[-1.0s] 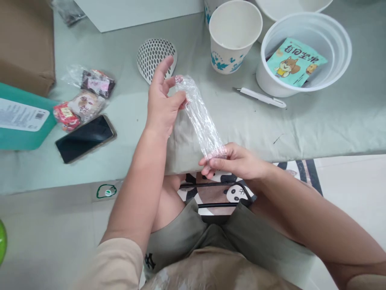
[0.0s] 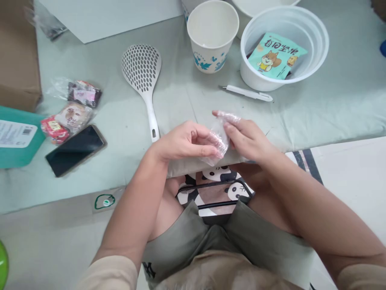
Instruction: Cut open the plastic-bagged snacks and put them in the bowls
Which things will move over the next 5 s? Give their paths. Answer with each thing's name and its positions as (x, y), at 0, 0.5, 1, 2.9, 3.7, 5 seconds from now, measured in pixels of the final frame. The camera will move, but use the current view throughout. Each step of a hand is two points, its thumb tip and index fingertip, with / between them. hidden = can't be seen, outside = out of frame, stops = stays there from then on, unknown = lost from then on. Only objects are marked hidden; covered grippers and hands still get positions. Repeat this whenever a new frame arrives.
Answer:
clear plastic wrapper: (221, 135) (222, 126) (222, 125) (219, 126) (211, 108) (218, 106)
left hand: (224, 154)/(224, 152) (215, 133)/(225, 123) (219, 135)/(210, 141) (228, 140)/(229, 123) (218, 116)/(214, 113) (221, 106)/(214, 110)
right hand: (220, 123)/(210, 117) (222, 139)/(219, 154) (226, 142)/(210, 122) (218, 145)/(212, 143) (226, 118)/(220, 116) (210, 110)/(219, 113)

